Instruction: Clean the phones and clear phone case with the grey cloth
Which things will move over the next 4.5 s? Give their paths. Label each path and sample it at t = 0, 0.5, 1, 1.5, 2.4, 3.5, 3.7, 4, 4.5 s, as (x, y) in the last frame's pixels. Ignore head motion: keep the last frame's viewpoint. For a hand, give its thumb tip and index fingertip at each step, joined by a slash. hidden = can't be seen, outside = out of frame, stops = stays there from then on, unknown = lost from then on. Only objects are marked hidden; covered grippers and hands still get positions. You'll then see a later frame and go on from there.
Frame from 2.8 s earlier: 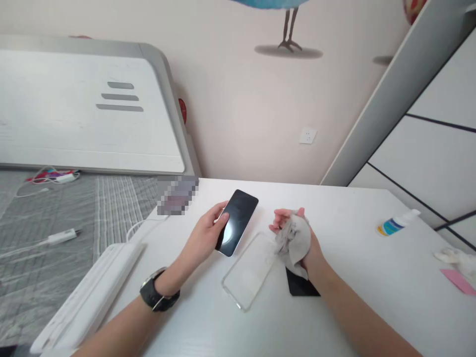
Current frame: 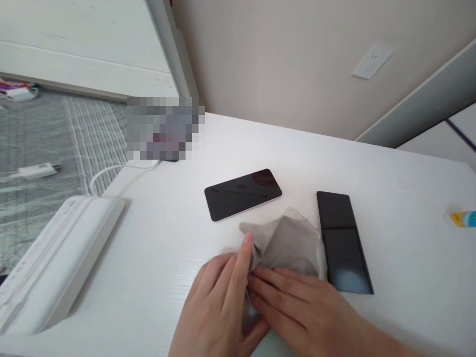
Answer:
clear phone case: hidden (270, 264) (273, 268) (295, 224) (296, 225) (275, 256) (271, 261) stops
grey cloth: (283, 253) (284, 222) (282, 234) (273, 259) (274, 261) (279, 257) (300, 227) (297, 230) (291, 222)
left hand: (270, 300)/(250, 238) (272, 301)/(250, 235) (272, 303)/(251, 237) (270, 299)/(251, 236) (263, 296)/(251, 237) (253, 292)/(253, 238) (258, 296)/(252, 238) stops
right hand: (276, 316)/(253, 275) (281, 309)/(268, 243) (280, 344)/(268, 252) outside/(262, 279) outside/(262, 272) (283, 305)/(274, 274) (279, 288)/(276, 249) (288, 278)/(281, 250) (283, 289)/(272, 251)

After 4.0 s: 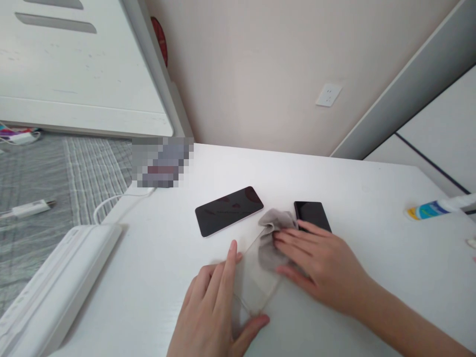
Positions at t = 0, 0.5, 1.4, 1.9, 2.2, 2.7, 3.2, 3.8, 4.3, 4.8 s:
clear phone case: (260, 274) (260, 273) (280, 240) (277, 244) (274, 233) (275, 241) (271, 247) (274, 242) (278, 242) (273, 240)
grey cloth: (278, 238) (273, 231) (253, 290) (251, 282) (256, 280) (253, 281) (252, 284) (254, 275) (259, 279) (255, 276)
left hand: (251, 306)/(238, 247) (250, 306)/(235, 245) (248, 309)/(209, 246) (255, 316)/(217, 244) (255, 312)/(222, 243) (255, 305)/(226, 245) (259, 303)/(228, 246) (253, 303)/(237, 244) stops
right hand: (272, 282)/(267, 259) (268, 294)/(259, 261) (258, 339)/(244, 286) outside/(249, 278) (263, 346)/(254, 267) (259, 326)/(254, 275) (261, 327)/(246, 274) (262, 322)/(246, 283) unknown

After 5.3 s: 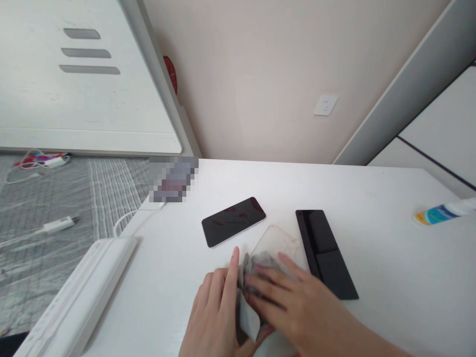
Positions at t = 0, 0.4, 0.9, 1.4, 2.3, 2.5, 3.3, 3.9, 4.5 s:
clear phone case: (277, 246) (257, 293) (261, 286) (261, 286) (276, 234) (257, 298) (274, 237) (273, 251) (275, 234)
grey cloth: (257, 286) (268, 257) (267, 248) (266, 252) (263, 282) (266, 270) (263, 281) (254, 299) (265, 284)
right hand: (263, 321)/(246, 286) (265, 314)/(257, 266) (264, 311)/(258, 256) (264, 309)/(257, 260) (267, 319)/(252, 274) (263, 318)/(254, 270) (262, 316)/(250, 277) (264, 322)/(252, 285) (264, 310)/(254, 274)

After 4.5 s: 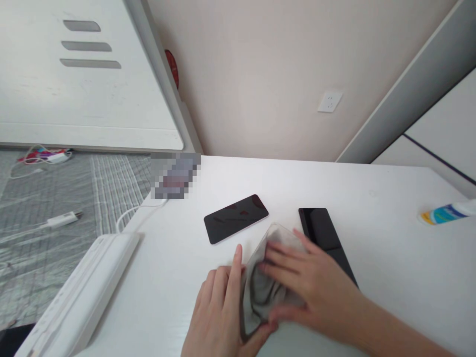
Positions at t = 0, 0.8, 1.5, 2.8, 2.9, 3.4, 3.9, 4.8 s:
clear phone case: (278, 234) (271, 237) (277, 252) (278, 237) (276, 246) (271, 256) (258, 287) (256, 268)
grey cloth: (268, 284) (268, 281) (257, 295) (262, 287) (261, 295) (257, 300) (273, 253) (265, 271)
right hand: (267, 310)/(257, 274) (273, 315)/(263, 283) (269, 323)/(254, 288) (268, 341)/(257, 282) (269, 321)/(255, 280) (272, 356)/(255, 292) (271, 299)/(267, 267) (255, 333)/(253, 274)

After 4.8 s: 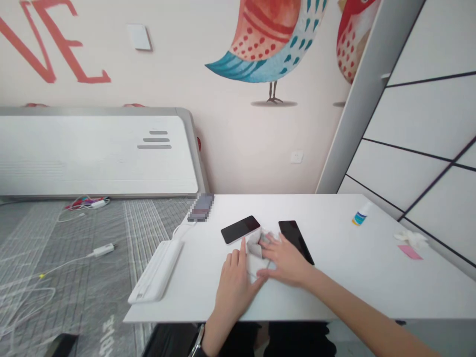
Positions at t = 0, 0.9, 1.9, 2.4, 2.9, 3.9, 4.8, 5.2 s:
black phone with rounded light edges: (240, 229) (240, 229) (240, 229) (240, 229) (243, 227) (247, 266) (251, 261) (252, 260)
clear phone case: (256, 264) (265, 247) (257, 269) (253, 264) (247, 264) (256, 259) (247, 270) (247, 266)
grey cloth: (258, 244) (257, 266) (264, 244) (309, 213) (310, 221) (316, 226) stops
left hand: (259, 273)/(244, 240) (256, 276)/(245, 241) (259, 276)/(246, 240) (246, 283)/(237, 249) (241, 235)/(234, 218) (247, 277)/(245, 257) (247, 285)/(240, 245) (247, 271)/(237, 251)
right hand: (255, 278)/(253, 257) (260, 303)/(252, 263) (262, 271)/(258, 254) (319, 212)/(315, 217) (311, 220)/(312, 220) (271, 261)/(257, 234) (275, 267)/(260, 228) (270, 271)/(257, 234)

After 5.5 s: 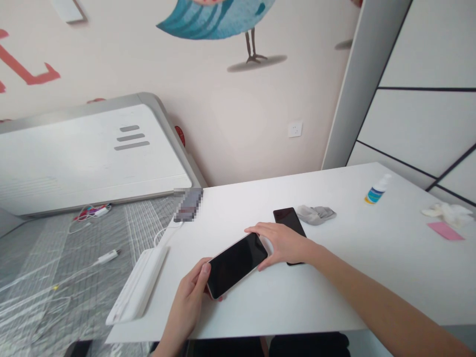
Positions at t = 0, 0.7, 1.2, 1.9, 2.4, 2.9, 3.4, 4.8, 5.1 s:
black phone with rounded light edges: (237, 265) (236, 261) (234, 260) (216, 266) (222, 259) (227, 256) (208, 256) (210, 273) (210, 273)
clear phone case: (237, 267) (238, 263) (238, 262) (226, 267) (229, 260) (229, 257) (212, 257) (210, 275) (210, 275)
grey cloth: (316, 214) (316, 214) (313, 212) (246, 236) (234, 262) (321, 241) (266, 250) (311, 266) (324, 204)
black phone with square corners: (291, 227) (291, 227) (291, 227) (291, 227) (291, 227) (291, 227) (246, 247) (243, 240) (243, 240)
left hand: (213, 263)/(223, 264) (227, 286)/(214, 253) (231, 284)/(219, 263) (234, 288)/(221, 265) (219, 284)/(218, 266) (242, 277)/(226, 246) (229, 276)/(215, 246) (283, 248)/(280, 273) (285, 206)/(299, 200)
right hand: (257, 276)/(243, 234) (258, 272)/(247, 232) (299, 209)/(294, 205) (230, 289)/(228, 256) (222, 311)/(210, 289) (313, 233)/(307, 219) (257, 252)/(254, 236) (338, 235)/(333, 240) (365, 189)/(347, 188)

